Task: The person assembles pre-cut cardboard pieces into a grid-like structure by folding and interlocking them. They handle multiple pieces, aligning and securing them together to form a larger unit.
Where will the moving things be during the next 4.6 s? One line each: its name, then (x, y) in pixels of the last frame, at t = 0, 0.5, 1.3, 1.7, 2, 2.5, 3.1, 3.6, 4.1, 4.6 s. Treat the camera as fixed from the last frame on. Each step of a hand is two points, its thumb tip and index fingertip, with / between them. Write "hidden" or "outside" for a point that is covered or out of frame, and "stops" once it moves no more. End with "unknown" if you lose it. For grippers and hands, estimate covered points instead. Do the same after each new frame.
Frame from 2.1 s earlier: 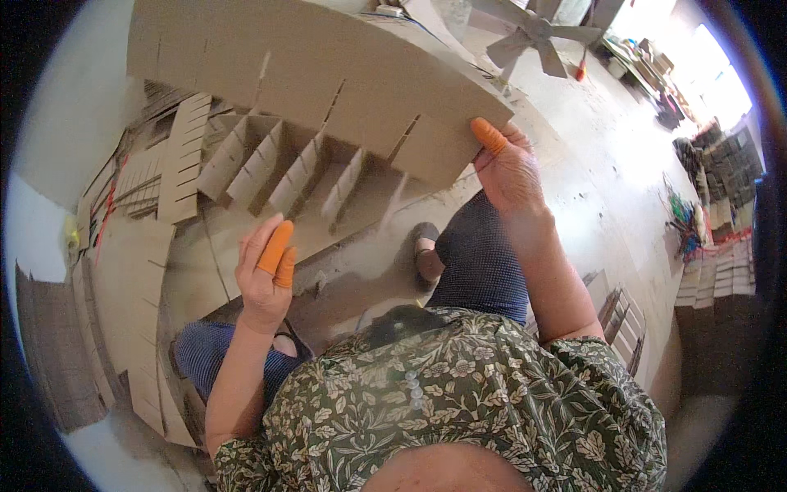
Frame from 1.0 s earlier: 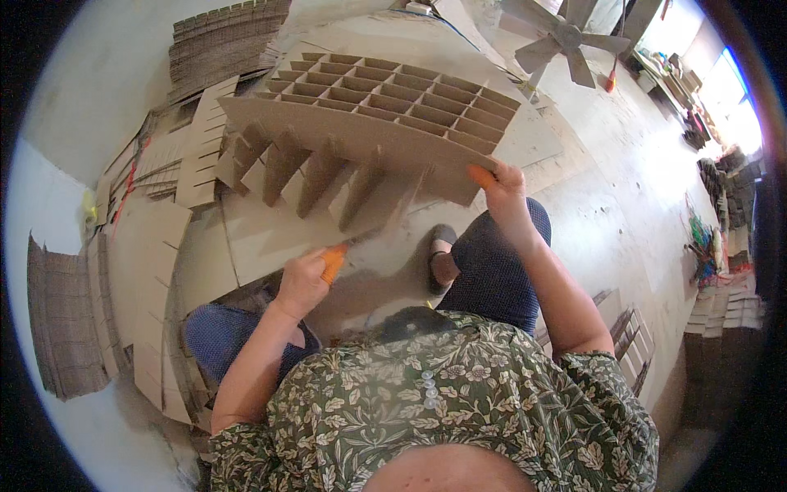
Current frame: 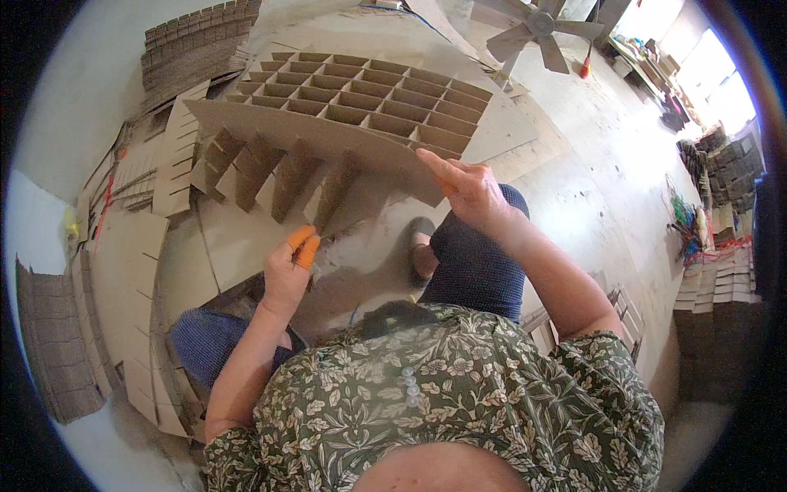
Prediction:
interlocked cardboard grid: (349, 111) (351, 113) (353, 115) (350, 123) (335, 126) stops
wide slotted cardboard strip: (322, 141) (324, 139) (323, 149) (326, 158) (316, 154) (308, 145) (308, 145) (308, 145) hidden hidden
wide slotted cardboard strip: (130, 301) (130, 301) (130, 301) (130, 301) (130, 301) (136, 318) (134, 304) (247, 240) (375, 96) (344, 116)
left hand: (316, 243)/(312, 233) (346, 233)/(336, 220) (349, 230)/(343, 228) (368, 250)/(358, 238) (274, 235)/(267, 224) (173, 257)/(150, 244) (152, 253)/(141, 244) (312, 278)/(312, 252) (308, 259)/(303, 241) (309, 261)/(307, 245)
right hand: (447, 184)/(424, 150) (441, 182)/(426, 144) (442, 192)/(423, 154) (436, 207)/(413, 172) (440, 202)/(417, 170) (448, 174)/(430, 148) (417, 192)/(391, 160) (347, 210)/(337, 207) (469, 160)/(462, 148) (459, 157)/(451, 141)

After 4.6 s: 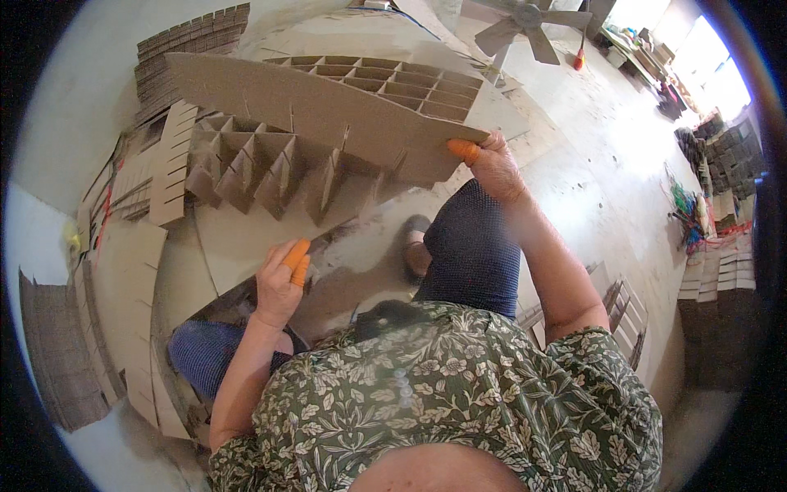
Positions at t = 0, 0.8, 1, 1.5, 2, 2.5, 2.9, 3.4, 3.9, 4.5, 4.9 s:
interlocked cardboard grid: (338, 123) (338, 123) (338, 123) (338, 123) (332, 116) (322, 120) (301, 133) (279, 143) stops
wide slotted cardboard strip: (326, 113) (305, 142) (305, 152) (307, 153) (299, 152) (280, 155) (289, 169) (287, 153) (287, 153) (287, 153) hidden
wide slotted cardboard strip: (130, 307) (130, 307) (130, 307) (130, 307) (130, 307) (130, 307) (130, 307) (135, 320) (131, 325) (194, 255) (272, 110)
left hand: (304, 258)/(301, 243) (205, 126)/(208, 108) (214, 138)/(216, 120) (358, 218)/(343, 205) (346, 214)/(340, 202) (275, 202)/(267, 193) (279, 200)/(269, 190) (163, 263)/(145, 254) (152, 261)/(146, 257) (281, 270)/(277, 249) (300, 262)/(294, 243)
right hand: (446, 150)/(437, 134) (427, 150)/(419, 141) (419, 168)/(414, 163) (414, 178)/(415, 174) (421, 196)/(426, 192) (360, 171)/(326, 135) (359, 179)/(327, 154) (373, 138)/(348, 121) (365, 144)/(344, 131) (294, 203)/(291, 205) (445, 135)/(439, 119)

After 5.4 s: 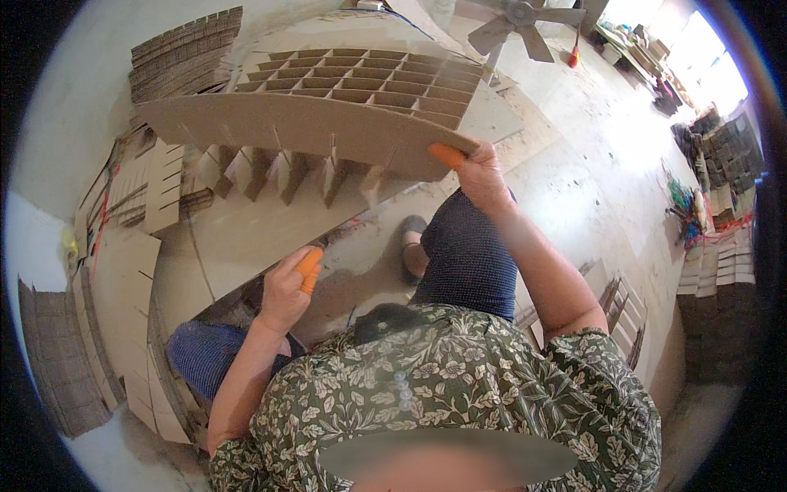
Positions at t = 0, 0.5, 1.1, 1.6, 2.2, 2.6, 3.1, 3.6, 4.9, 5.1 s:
interlocked cardboard grid: (344, 96) (344, 96) (340, 109) (339, 117) (334, 117) (326, 126) (326, 122) (347, 144) (697, 350) (631, 418)
wide slotted cardboard strip: (307, 125) (309, 143) (309, 144) (313, 152) (281, 156) (280, 175) (275, 174) hidden hidden hidden
left hand: (318, 268)/(315, 254) (320, 270)/(319, 254) (380, 187)/(371, 183) (381, 209)/(375, 199) (327, 255)/(324, 246) (327, 256)/(326, 246) (278, 239)/(276, 228) (333, 215)/(323, 192) (333, 257)/(332, 258) (334, 256)/(332, 257)
right hand: (435, 153)/(427, 139) (429, 152)/(425, 146) (422, 156)/(415, 153) (421, 170)/(412, 163) (404, 184)/(382, 141) (409, 197)/(374, 167) (407, 169)/(397, 132) (374, 164)/(401, 148) (651, 394)/(659, 386) (601, 427)/(605, 424)

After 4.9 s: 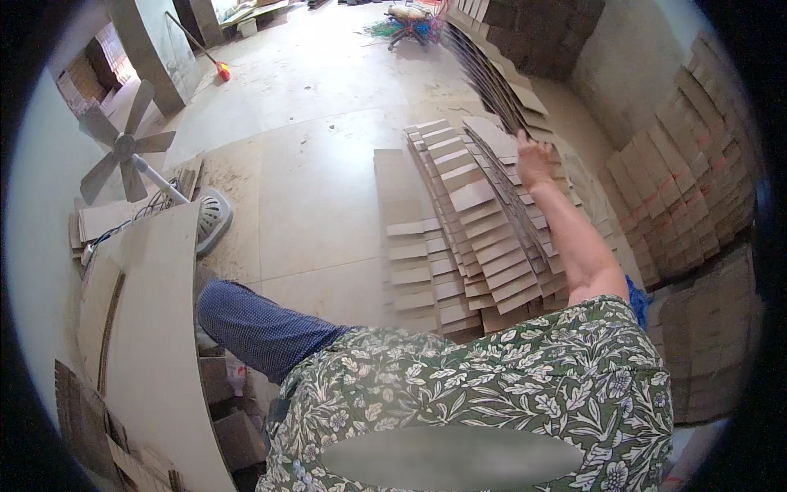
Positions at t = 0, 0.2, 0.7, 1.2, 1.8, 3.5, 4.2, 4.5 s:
interlocked cardboard grid: (502, 89) (540, 174) (557, 160) (561, 179) (541, 185) hidden hidden hidden
left hand: (278, 409)/(278, 409) (277, 408)/(277, 409) (275, 406)/(275, 407) (274, 408)/(275, 408) (272, 413)/(273, 413) (227, 453)/(217, 448) (142, 357)/(124, 343) (127, 327)/(123, 321)
right hand: (524, 149)/(520, 137) (537, 204)/(536, 198) (562, 201)/(564, 188) (562, 209)/(564, 203) (546, 205)/(545, 203) (121, 280)/(116, 273) (145, 305)/(128, 288) (140, 308)/(125, 294)

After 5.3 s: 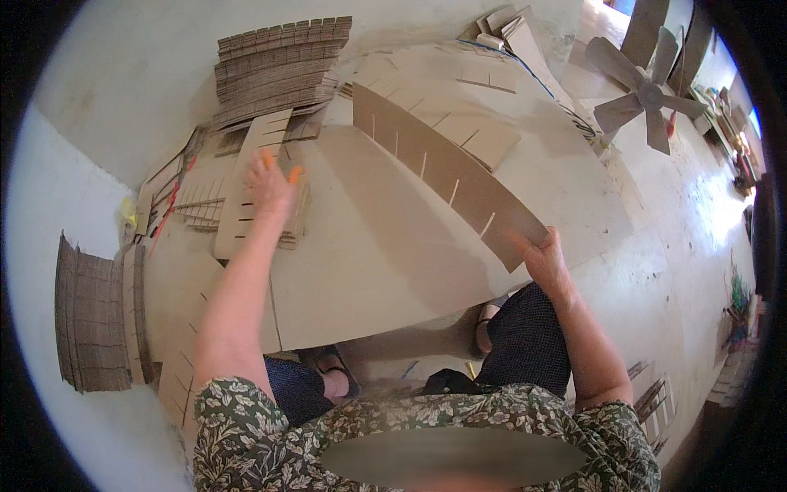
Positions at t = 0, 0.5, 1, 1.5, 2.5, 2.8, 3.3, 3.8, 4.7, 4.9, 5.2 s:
wide slotted cardboard strip: (440, 166) (455, 168) (449, 185) (463, 188) (413, 168) (431, 168) (422, 195) (429, 196) (444, 198) (430, 164) (385, 189)
narrow many-slotted cardboard strip: (246, 184) (262, 183) (267, 218) (329, 269) (382, 327) (420, 345) (425, 349) (407, 350) (458, 370) (453, 384) (441, 383)
narrow many-slotted cardboard strip: hidden hidden hidden hidden (366, 344) (366, 344) (366, 344) (346, 371) (374, 341) (352, 320) (351, 322)
left hand: (294, 170)/(268, 151) (268, 198)/(263, 191) (333, 193)/(321, 173) (376, 224)/(361, 209) (396, 208)/(391, 214) (437, 236)/(431, 237) (441, 269)/(431, 242) (386, 317)/(392, 277) (411, 295)/(408, 273) (378, 233)/(377, 237) (376, 222)/(380, 223)
right hand: (509, 238)/(506, 233) (522, 236)/(519, 226) (512, 268)/(509, 263) (524, 270)/(522, 262) (505, 266)/(501, 258) (516, 262)/(515, 257) (523, 271)/(528, 251) (515, 259)/(503, 228) (545, 291)/(538, 256) (540, 294)/(539, 260) (511, 286)/(503, 252)

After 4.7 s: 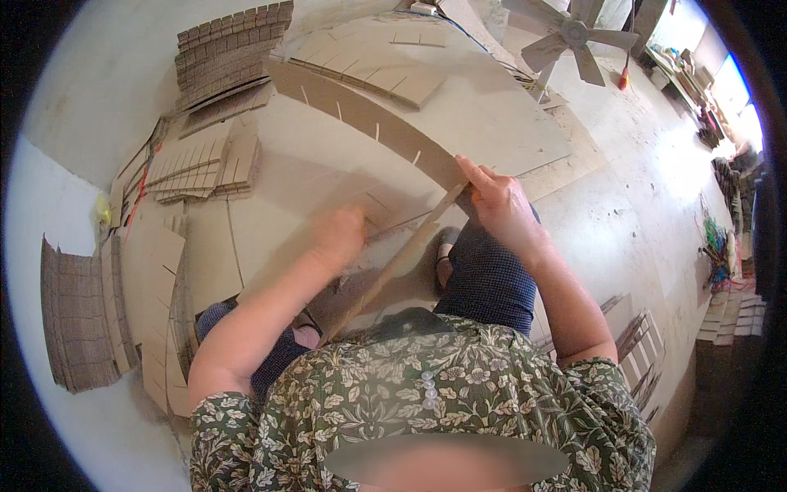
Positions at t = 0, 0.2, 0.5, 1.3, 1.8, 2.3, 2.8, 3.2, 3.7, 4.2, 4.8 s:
wide slotted cardboard strip: (366, 121) (345, 88) (312, 112) (326, 118) (328, 138) (344, 139) (353, 142) (354, 139) (354, 113) (364, 103) (365, 139)
narrow many-slotted cardboard strip: (396, 261) (384, 258) (370, 256) (374, 260) (375, 263) (367, 265) (396, 305) (397, 305) (401, 287) (403, 272) (392, 277)
narrow many-slotted cardboard strip: (322, 256) (300, 237) (298, 236) (315, 244) (313, 238) (334, 248) (371, 266) (370, 270) (364, 271) (377, 242) (363, 248)
narrow many-slotted cardboard strip: (191, 160) (191, 160) (191, 160) (191, 160) (191, 160) (191, 160) (185, 166) (194, 167) (212, 165) (326, 223) (330, 224)
left hand: (359, 226)/(355, 208) (322, 172)/(323, 178) (319, 162)/(323, 164) (348, 170)/(347, 165) (354, 173)/(353, 165) (245, 190)/(236, 171) (220, 192)/(211, 157) (243, 169)/(229, 140) (260, 134)/(255, 129) (366, 133)/(360, 138) (357, 129)/(353, 136)
right hand: (476, 193)/(459, 158) (466, 189)/(452, 150) (437, 184)/(418, 149) (436, 198)/(416, 162) (429, 199)/(408, 168) (444, 173)/(432, 159) (445, 180)/(427, 150) (451, 175)/(449, 169) (460, 175)/(457, 166) (454, 168)/(453, 156) (430, 171)/(429, 167)

